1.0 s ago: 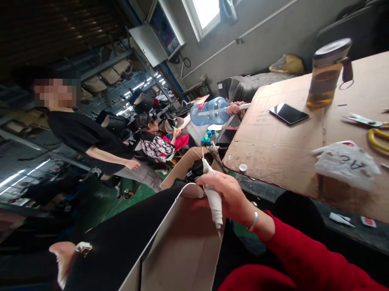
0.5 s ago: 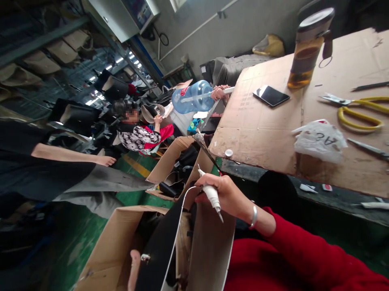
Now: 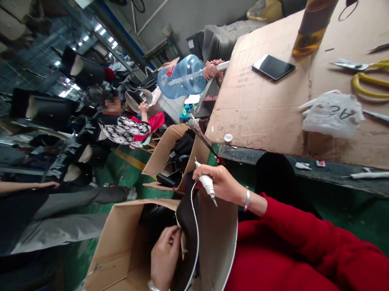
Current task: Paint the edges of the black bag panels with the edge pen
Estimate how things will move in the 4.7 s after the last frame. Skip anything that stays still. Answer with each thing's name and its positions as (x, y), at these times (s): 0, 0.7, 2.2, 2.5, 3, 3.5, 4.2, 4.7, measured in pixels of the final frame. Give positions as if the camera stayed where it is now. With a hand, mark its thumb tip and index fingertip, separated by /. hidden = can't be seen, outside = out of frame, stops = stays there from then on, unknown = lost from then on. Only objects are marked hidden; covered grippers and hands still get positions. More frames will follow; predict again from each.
white edge pen: (207, 184) (206, 175) (260, 123) (256, 127) (259, 123) (258, 127) (253, 130) (255, 128)
black bag with beige lining: (201, 238) (202, 225) (221, 199) (225, 197) (230, 194) (233, 193) stops
left hand: (180, 222)/(179, 223) (202, 188)/(196, 173) (219, 164)/(218, 165) (224, 157)/(223, 157) (227, 154)/(226, 154) (230, 154)/(229, 153) (231, 155)/(230, 154) (231, 155)/(230, 157)
right hand: (196, 187)/(194, 183) (196, 180)/(196, 172) (244, 127)/(243, 132) (241, 131)/(241, 135) (244, 128)/(242, 133) (244, 133)/(245, 139) (240, 137)/(240, 145) (242, 136)/(240, 144)

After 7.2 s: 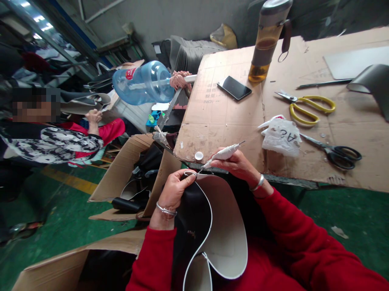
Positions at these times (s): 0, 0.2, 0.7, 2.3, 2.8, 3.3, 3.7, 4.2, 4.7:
white edge pen: (225, 153) (225, 152) (237, 147) (148, 204) (149, 220) (167, 202) (169, 210) (178, 185) (155, 206)
black bag with beige lining: (210, 229) (210, 231) (206, 237) (115, 273) (114, 270) (135, 248) (141, 246) (134, 255) (146, 276)
left hand: (199, 176)/(197, 174) (199, 177)/(197, 176) (189, 185)/(187, 184) outside unknown
right hand: (212, 166)/(210, 165) (213, 163)/(212, 165) (219, 151)/(217, 147) (142, 214)/(141, 206) (160, 219)/(142, 228) (172, 205)/(153, 204) (172, 210)/(156, 216) (169, 196)/(166, 186) (143, 217)/(146, 209)

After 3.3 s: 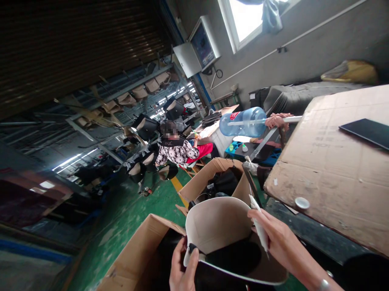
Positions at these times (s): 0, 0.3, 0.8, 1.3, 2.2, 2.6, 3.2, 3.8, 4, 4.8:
white edge pen: (260, 225) (263, 234) (277, 214) (252, 220) (270, 215) (272, 215) (388, 200) (364, 198) (359, 199) (371, 201)
black bag with beige lining: (226, 245) (234, 247) (229, 248) (241, 276) outside outside (292, 287) (309, 290) (308, 288) outside
left hand: (191, 248)/(186, 238) (183, 227)/(184, 217) (202, 239)/(204, 239) unknown
right hand: (263, 232)/(247, 218) (266, 236)/(251, 230) (265, 220)/(264, 209) (242, 222)/(244, 217) (254, 217)/(259, 210) (258, 215)/(261, 210) (344, 190)/(339, 191) (332, 195)/(332, 204) (330, 196)/(333, 207) (337, 201)/(336, 211)

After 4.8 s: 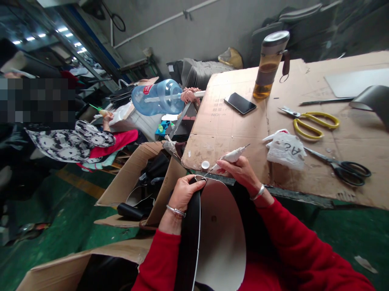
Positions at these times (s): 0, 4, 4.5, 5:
black bag with beige lining: (211, 234) (188, 222) (198, 236) (204, 230)
left hand: (207, 182)/(206, 179) (179, 209)/(176, 209) (186, 187)/(184, 189) (198, 180)/(194, 179)

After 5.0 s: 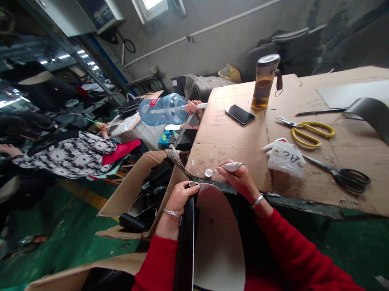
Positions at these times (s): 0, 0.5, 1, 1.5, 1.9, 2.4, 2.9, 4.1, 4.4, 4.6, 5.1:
white edge pen: (232, 167) (238, 164) (235, 166) (233, 166) (238, 166) (241, 163) (243, 167) hidden hidden (129, 259) (125, 271)
black bag with beige lining: (210, 238) (211, 239) (213, 241) (214, 241) (213, 245) (209, 246) (179, 255) (137, 215) stops
left hand: (202, 187)/(198, 187) (204, 187)/(200, 187) (205, 187)/(202, 186) (207, 187)/(204, 187) (201, 190)/(199, 191) (197, 194)/(196, 192) (135, 207)/(131, 211) (101, 288)/(97, 290) (139, 288)/(141, 282) outside/(143, 279) (144, 284)/(155, 273)
right hand: (219, 169)/(220, 172) (222, 168)/(221, 171) (221, 173)/(220, 177) (220, 175)/(219, 178) (223, 170)/(221, 171) (225, 165)/(223, 164) (227, 166)/(225, 165) unknown

